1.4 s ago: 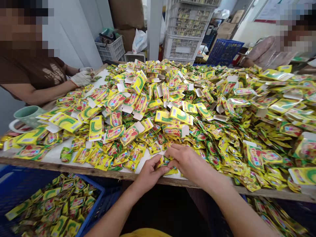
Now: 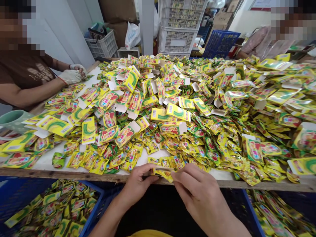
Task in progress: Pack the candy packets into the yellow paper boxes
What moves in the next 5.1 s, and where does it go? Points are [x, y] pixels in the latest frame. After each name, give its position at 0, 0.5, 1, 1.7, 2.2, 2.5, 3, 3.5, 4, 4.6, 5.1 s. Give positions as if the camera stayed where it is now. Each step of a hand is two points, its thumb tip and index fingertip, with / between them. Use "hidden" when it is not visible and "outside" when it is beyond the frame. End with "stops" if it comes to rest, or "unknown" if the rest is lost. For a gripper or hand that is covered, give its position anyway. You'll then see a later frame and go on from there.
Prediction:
yellow paper candy box: [161, 172] [155, 169] [159, 168] [156, 171] [155, 167] [161, 163] [160, 164] [160, 162] [160, 164] [162, 166] [133, 170]
left hand: [158, 177]/[162, 167] [160, 174]/[162, 163] [160, 173]/[163, 167] [165, 175]/[169, 167] [166, 172]/[168, 159] [158, 165]/[159, 151] [159, 160]/[160, 155] [158, 152]/[158, 148] [160, 160]/[161, 155] [161, 166]/[165, 156] [132, 159]/[133, 151]
right hand: [176, 176]/[171, 182] [167, 170]/[160, 175] [157, 172]/[160, 168] [160, 171]/[159, 174] [162, 167]/[159, 170] [172, 160]/[170, 158] [167, 161]/[168, 159] [164, 152]/[163, 149] [164, 161]/[164, 157] [167, 162]/[162, 159] [185, 146]/[183, 142]

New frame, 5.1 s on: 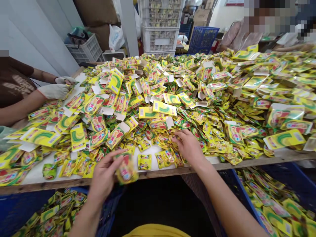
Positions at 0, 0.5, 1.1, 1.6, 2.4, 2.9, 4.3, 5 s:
bunch of yellow-green candy packets: hidden [165, 139] [154, 147] [170, 153] [170, 156] [167, 157] [171, 159] [165, 156]
left hand: [123, 158]/[125, 151] [76, 215]/[75, 220] [145, 147]/[151, 146] [159, 153]/[158, 147] [168, 151]/[162, 144] [162, 146]/[156, 148] [174, 159]/[170, 154] [166, 162]/[166, 150]
right hand: [174, 140]/[171, 136] [163, 140]/[163, 138] [158, 147]/[155, 146] [173, 147]/[174, 142] [172, 154]/[171, 154] [169, 154]/[165, 152] [174, 153]/[175, 156] [165, 157]/[164, 153]

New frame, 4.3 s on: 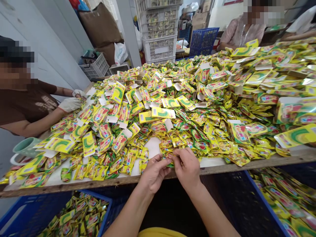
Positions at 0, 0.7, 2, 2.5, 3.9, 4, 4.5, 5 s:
yellow paper candy box: [121, 142] [121, 142] [160, 157] [152, 160] [152, 162] [152, 162] [149, 164] hidden
bunch of yellow-green candy packets: [169, 160] [165, 158] [160, 151] hidden hidden hidden hidden hidden
bunch of yellow-green candy packets: hidden hidden hidden hidden hidden hidden [201, 137] [194, 141]
left hand: [172, 160]/[169, 155] [166, 163]/[166, 152] [163, 159]/[159, 153] [159, 164]/[158, 161] [149, 157]/[150, 155] [151, 160]/[151, 158] [147, 164]/[149, 153] [86, 211]/[88, 204]
right hand: [172, 154]/[173, 156] [164, 158]/[165, 155] [163, 153]/[158, 153] [154, 156]/[152, 162] [150, 156]/[151, 154] [150, 159]/[150, 157] [199, 138]/[196, 130] [190, 145]/[192, 139]

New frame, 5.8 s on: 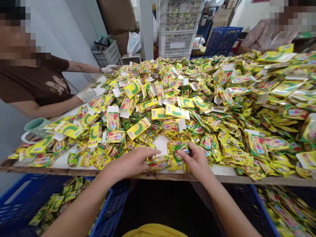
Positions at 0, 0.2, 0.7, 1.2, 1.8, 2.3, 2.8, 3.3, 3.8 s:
yellow paper candy box: [153, 149] [157, 158] [163, 156] [165, 159] [163, 163] [162, 160] [164, 164] [150, 165] hidden
bunch of yellow-green candy packets: [180, 151] [175, 162] [166, 155] [166, 158] hidden hidden hidden hidden hidden
right hand: [177, 152]/[181, 153] [175, 157]/[179, 159] [170, 155]/[165, 153] [172, 157]/[165, 159] [168, 164]/[164, 160] [164, 154]/[160, 150] [162, 160]/[161, 157] [203, 146]/[211, 142] [202, 155]/[209, 149]

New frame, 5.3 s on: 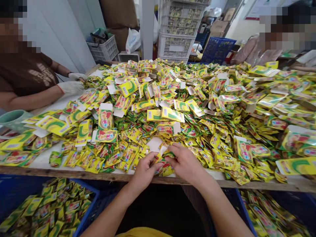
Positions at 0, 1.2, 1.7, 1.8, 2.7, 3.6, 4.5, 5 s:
yellow paper candy box: [158, 157] [154, 166] [154, 165] [153, 165] [134, 170] hidden hidden hidden
yellow paper candy box: [106, 136] [106, 136] [106, 136] [106, 136] [106, 136] [102, 130] [155, 153] [150, 158]
bunch of yellow-green candy packets: hidden hidden hidden hidden [185, 162] [184, 156] [170, 145] [160, 156]
left hand: [163, 164]/[163, 159] [152, 163]/[153, 157] [150, 159]/[152, 156] [150, 161]/[153, 157] [128, 165]/[133, 157] [119, 135]/[114, 122] [156, 159]/[157, 153] [155, 164]/[156, 159]
right hand: [167, 158]/[166, 158] [154, 162]/[153, 160] [153, 157]/[152, 156] [153, 158]/[152, 158] [182, 161]/[182, 155] [182, 155]/[183, 154] [166, 144]/[168, 140] [162, 160]/[156, 161]

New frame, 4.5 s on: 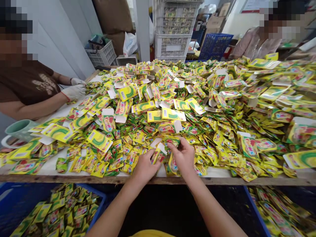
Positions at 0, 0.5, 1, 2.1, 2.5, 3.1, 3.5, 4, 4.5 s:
yellow paper candy box: [158, 153] [153, 158] [148, 163] [148, 165] [146, 170] [68, 196] hidden hidden hidden
yellow paper candy box: hidden hidden [177, 156] [177, 156] [177, 156] [177, 156] [177, 156] [177, 156] [163, 157]
bunch of yellow-green candy packets: [172, 144] [163, 156] hidden hidden hidden hidden hidden hidden hidden
bunch of yellow-green candy packets: hidden hidden hidden hidden hidden hidden [120, 155] [174, 166] [188, 157]
left hand: [160, 160]/[160, 153] [158, 164]/[159, 160] [157, 166]/[158, 158] [147, 168]/[149, 163] [148, 174]/[153, 166] [63, 193]/[64, 184] [83, 183]/[86, 180] [161, 170]/[162, 165] [160, 158]/[159, 149]
right hand: [168, 144]/[170, 140] [166, 160]/[159, 162] [156, 163]/[152, 164] [154, 163]/[150, 162] [158, 174]/[151, 168] [142, 159]/[139, 160] [121, 151]/[124, 153] [175, 163]/[174, 161] [187, 156]/[189, 150]

